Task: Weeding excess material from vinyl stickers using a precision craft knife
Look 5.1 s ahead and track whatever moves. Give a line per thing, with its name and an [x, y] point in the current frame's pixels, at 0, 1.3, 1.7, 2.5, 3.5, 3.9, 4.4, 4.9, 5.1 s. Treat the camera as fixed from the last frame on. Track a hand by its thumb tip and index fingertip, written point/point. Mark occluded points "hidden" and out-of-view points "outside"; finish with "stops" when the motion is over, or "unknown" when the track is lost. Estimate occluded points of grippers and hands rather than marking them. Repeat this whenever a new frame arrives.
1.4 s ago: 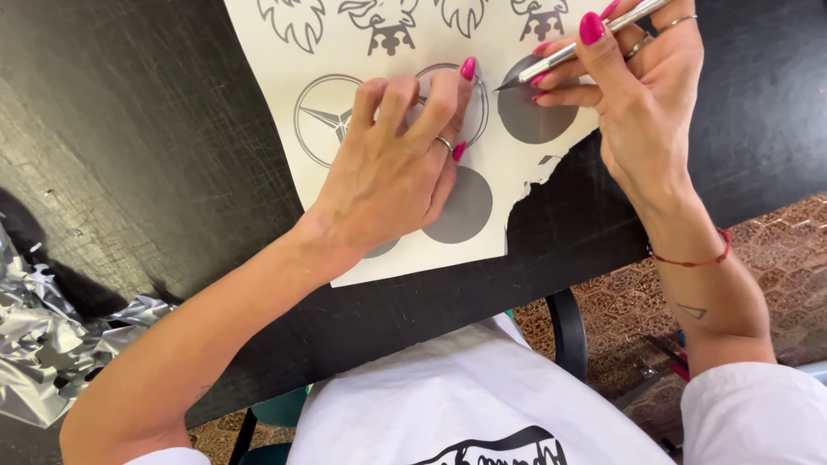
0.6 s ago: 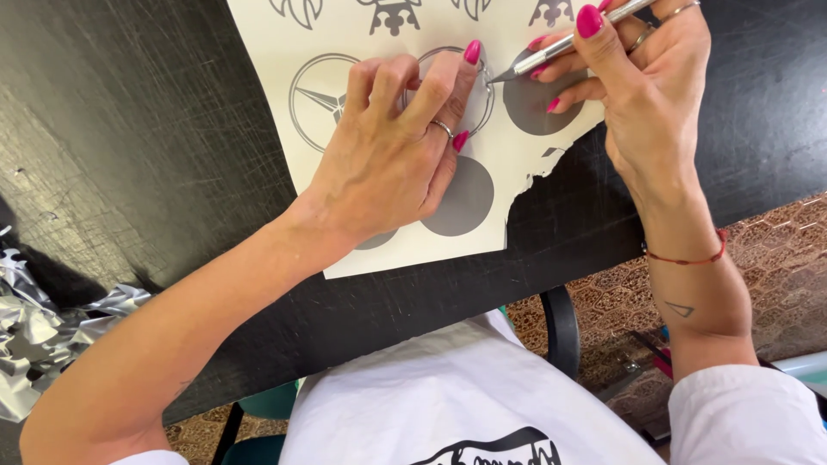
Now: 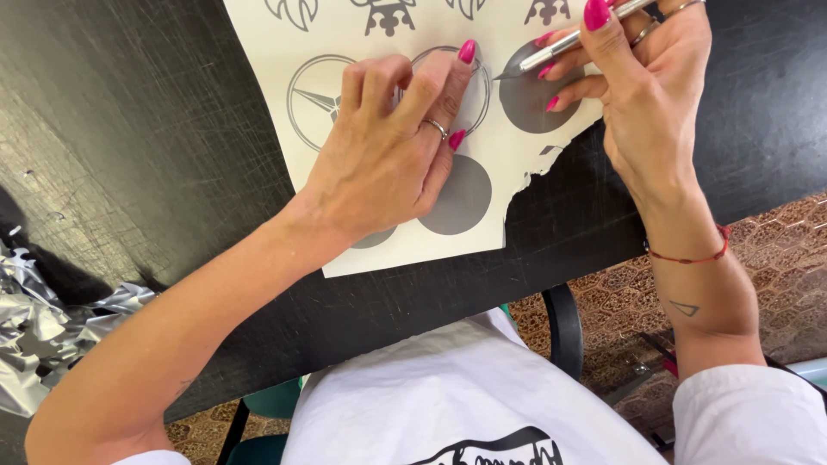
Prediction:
silver craft knife: [584, 35] [610, 29] [593, 47] [620, 24] [634, 116] [553, 38] [558, 23] [434, 23] [434, 19]
white sheet of silver vinyl logo stickers: [421, 71] [424, 70] [423, 73] [425, 72] [421, 96] [411, 64] [411, 53] [399, 46] [395, 45]
left hand: [442, 132]/[462, 57] [459, 142]/[444, 107] [464, 144]/[464, 76] [459, 149]/[495, 104] [364, 188]/[366, 63] [371, 158]/[334, 100] [418, 194]/[410, 131] [375, 183]/[356, 127] [371, 181]/[354, 132]
right hand: [588, 4]/[606, 3] [609, 2]/[626, 8] [576, 22]/[602, 35] outside [595, 134]/[593, 121] [520, 39]/[543, 30] [527, 25]/[553, 15] [411, 18]/[443, 4] [409, 20]/[440, 6]

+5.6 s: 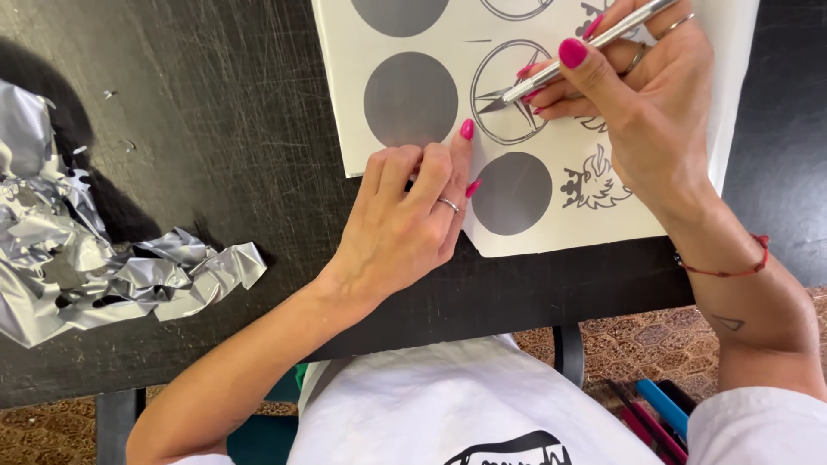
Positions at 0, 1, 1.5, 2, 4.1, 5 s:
silver craft knife: [584, 52] [590, 53] [590, 53] [621, 37] hidden [658, 76]
white sheet of silver vinyl logo stickers: [530, 67] [531, 68] [535, 69] [535, 66] [452, 93] [448, 85]
left hand: [452, 182]/[466, 132] [447, 174]/[459, 128] [447, 175]/[465, 131] [501, 194]/[528, 131] [516, 234]/[484, 134] [520, 217]/[486, 126]
right hand: [564, 40]/[592, 39] [569, 38]/[598, 41] [569, 40]/[596, 45] [614, 11]/[614, 29] unknown

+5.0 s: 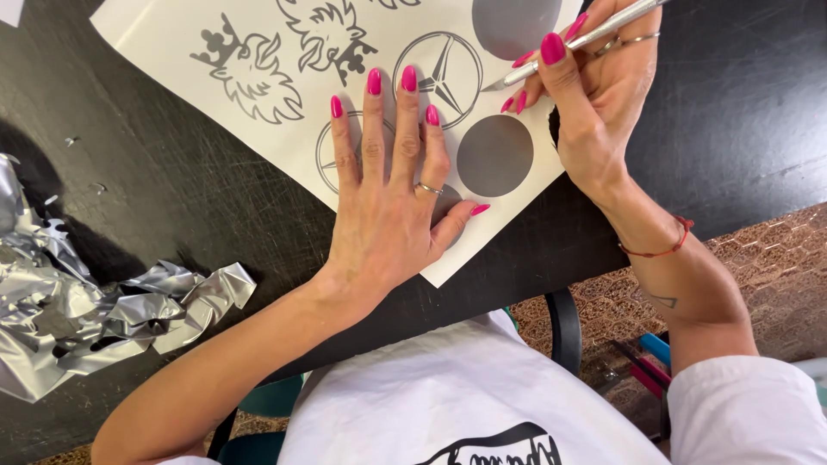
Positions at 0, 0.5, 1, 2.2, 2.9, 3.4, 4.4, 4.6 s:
silver craft knife: [581, 43] [590, 38] [591, 45] [629, 21] outside outside outside outside
white sheet of silver vinyl logo stickers: [394, 80] [394, 79] [394, 79] [409, 68] [404, 74] [413, 63] [406, 64] [406, 64]
left hand: [485, 195]/[436, 113] [483, 194]/[436, 112] [481, 196]/[436, 115] [488, 180]/[480, 99] [489, 181]/[484, 92] [427, 94]/[440, 19] [421, 96]/[440, 14] [426, 93]/[411, 83]
right hand: [545, 34]/[583, 32] [547, 33]/[589, 34] [533, 52]/[572, 43] [588, 12]/[619, 19] outside outside outside outside

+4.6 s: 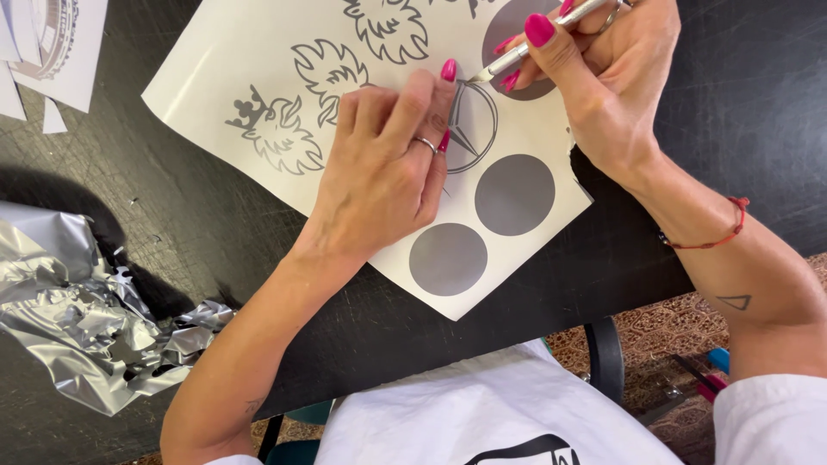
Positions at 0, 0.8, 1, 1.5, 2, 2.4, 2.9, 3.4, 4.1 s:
left hand: [435, 145]/[420, 136] [418, 133]/[443, 71] [417, 136]/[437, 79] [420, 136]/[439, 80] [425, 134]/[443, 78] [430, 138]/[451, 80] [434, 143]/[447, 78] [437, 138]/[454, 79] [449, 141]/[463, 77]
right hand: [526, 12]/[535, 49] [542, 5]/[536, 45] [529, 13]/[528, 50] [522, 13]/[530, 56] [523, 17]/[530, 47] [522, 15]/[534, 53] [527, 14]/[534, 49] [527, 16]/[539, 47] outside/[572, 25]

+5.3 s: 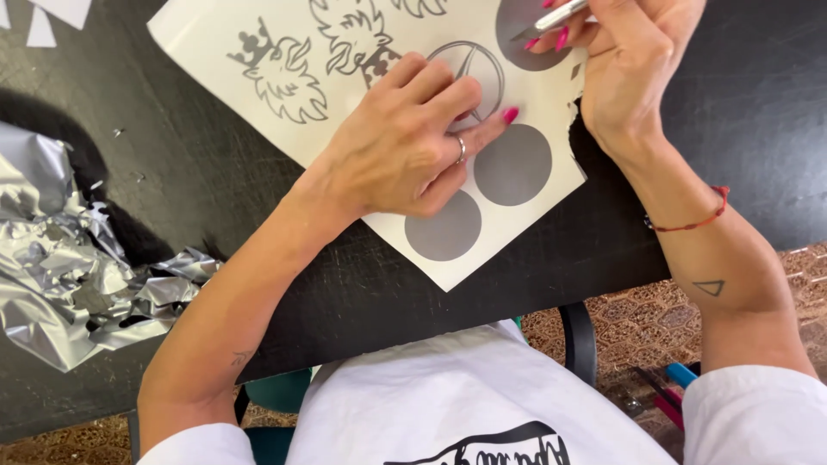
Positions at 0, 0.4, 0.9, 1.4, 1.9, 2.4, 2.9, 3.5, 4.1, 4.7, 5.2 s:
silver craft knife: [569, 10] [576, 0] outside outside outside outside outside outside outside stops
white sheet of silver vinyl logo stickers: [420, 83] [418, 61] [416, 59] [409, 61] [409, 57] [410, 55] [418, 67] [420, 59] [428, 53] stops
left hand: [471, 137]/[511, 110] [481, 99]/[516, 83] [447, 85]/[506, 26] [433, 71]/outside [436, 81]/[458, 1] [442, 81]/[465, 5] [460, 153]/[442, 31] [414, 144]/[443, 33] [455, 106]/[475, 35] [456, 112]/[482, 78] [466, 109]/[488, 76]
right hand: outside/[576, 10] outside/[580, 16] outside outside outside outside outside outside outside outside outside

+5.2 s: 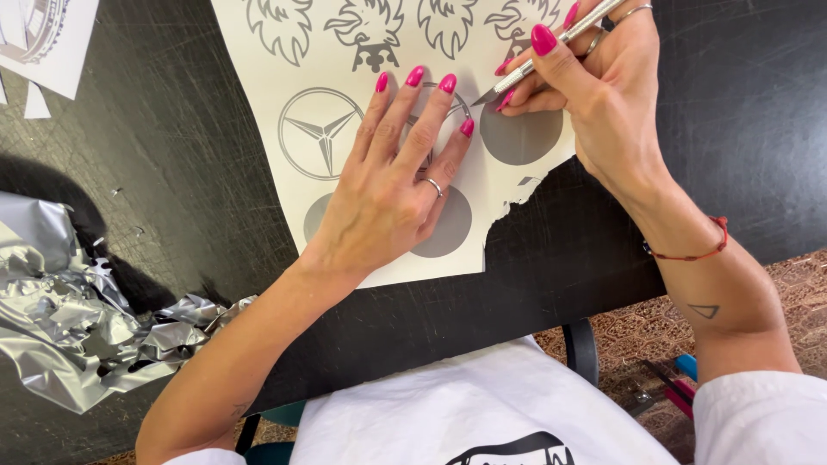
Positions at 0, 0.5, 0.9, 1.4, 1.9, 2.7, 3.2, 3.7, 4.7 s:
silver craft knife: [560, 43] [564, 40] [562, 41] [557, 42] [550, 46] [585, 27] [563, 41] [565, 40] [582, 38]
left hand: [448, 154]/[467, 125] [441, 158]/[467, 126] [436, 157]/[466, 123] [425, 153]/[456, 118] [431, 148]/[456, 114] [459, 156]/[483, 101] [420, 136]/[447, 91] [425, 161]/[438, 127] [455, 154]/[463, 116]
right hand: [531, 31]/[556, 27] [533, 29]/[555, 32] [530, 30]/[555, 34] [527, 30]/[550, 28] [524, 32]/[557, 23] [563, 8]/[596, 9] [534, 28]/[574, 21] [522, 37]/[568, 31] [545, 24]/[579, 21]

